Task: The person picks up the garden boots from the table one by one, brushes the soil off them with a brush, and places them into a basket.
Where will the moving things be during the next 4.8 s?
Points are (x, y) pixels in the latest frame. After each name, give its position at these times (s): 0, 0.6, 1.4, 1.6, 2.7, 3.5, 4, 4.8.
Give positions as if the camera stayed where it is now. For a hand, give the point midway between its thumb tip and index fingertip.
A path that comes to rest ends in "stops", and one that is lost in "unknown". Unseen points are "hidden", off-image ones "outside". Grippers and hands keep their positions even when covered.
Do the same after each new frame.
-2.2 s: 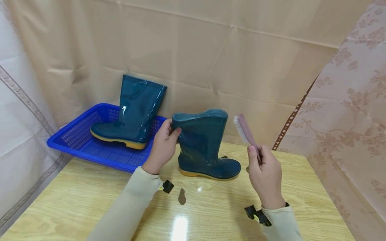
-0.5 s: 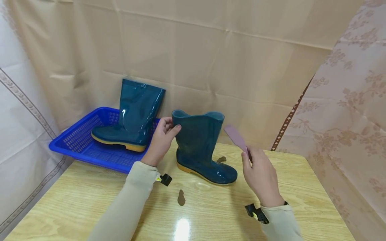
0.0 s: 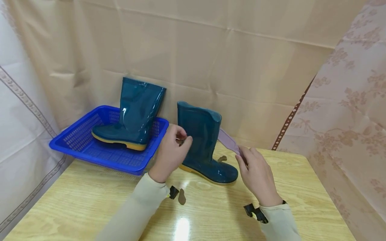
teal rubber boot with yellow sole: (201, 144) (202, 142) (206, 148) stops
pink hand brush: (233, 147) (231, 147) (239, 139) (236, 139) (229, 144) (230, 142) (229, 141) (218, 149)
left hand: (188, 135) (213, 139) (205, 123) (206, 124) (195, 132) stops
right hand: (237, 152) (236, 153) (245, 148) (243, 149) (236, 151) (237, 151) (235, 150) (224, 155)

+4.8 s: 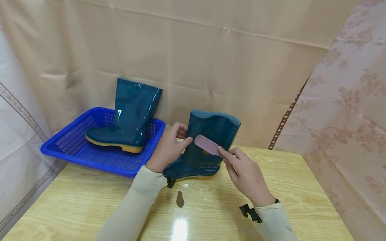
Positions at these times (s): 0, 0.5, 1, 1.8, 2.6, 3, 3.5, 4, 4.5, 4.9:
pink hand brush: (216, 149) (222, 154) (218, 150) (223, 156) (219, 151) (225, 156) (221, 151) (223, 154) (226, 155) (221, 153)
right hand: (222, 155) (228, 159) (225, 155) (228, 160) (225, 156) (229, 160) (227, 156) (228, 159) (231, 159) (226, 157)

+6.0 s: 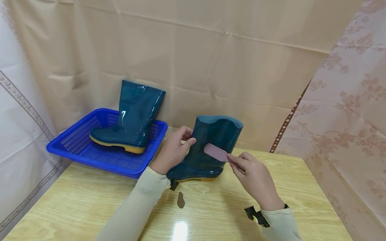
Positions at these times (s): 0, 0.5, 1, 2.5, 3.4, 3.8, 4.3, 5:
pink hand brush: (225, 157) (226, 158) (224, 158) (228, 161) (228, 164) (228, 153) (229, 161) (226, 156)

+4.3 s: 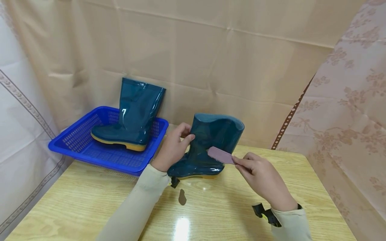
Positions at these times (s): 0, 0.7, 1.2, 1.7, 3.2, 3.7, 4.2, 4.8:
pink hand brush: (230, 159) (227, 154) (230, 163) (227, 154) (223, 158) (223, 166) (221, 155) (226, 169)
right hand: (234, 163) (232, 159) (234, 165) (231, 159) (228, 161) (226, 169) (226, 160) (229, 171)

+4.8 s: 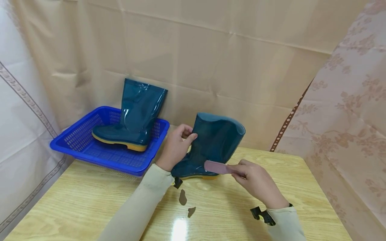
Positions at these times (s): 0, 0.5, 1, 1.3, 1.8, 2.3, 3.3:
teal rubber boot with yellow sole: (208, 148) (208, 148) (208, 148) (208, 148) (210, 149) (212, 143) (185, 121)
pink hand brush: (227, 169) (240, 171) (259, 171) (264, 168) (265, 173) (270, 175) (274, 180)
left hand: (195, 133) (196, 133) (196, 132) (196, 138) (197, 142) (198, 138) (171, 113)
right hand: (230, 172) (249, 178) (268, 179) (273, 176) (273, 182) (278, 185) (282, 191)

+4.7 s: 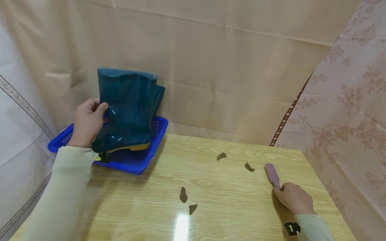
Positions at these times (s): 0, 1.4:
teal rubber boot with yellow sole: (125, 112) (126, 129)
left hand: (108, 103) (108, 113)

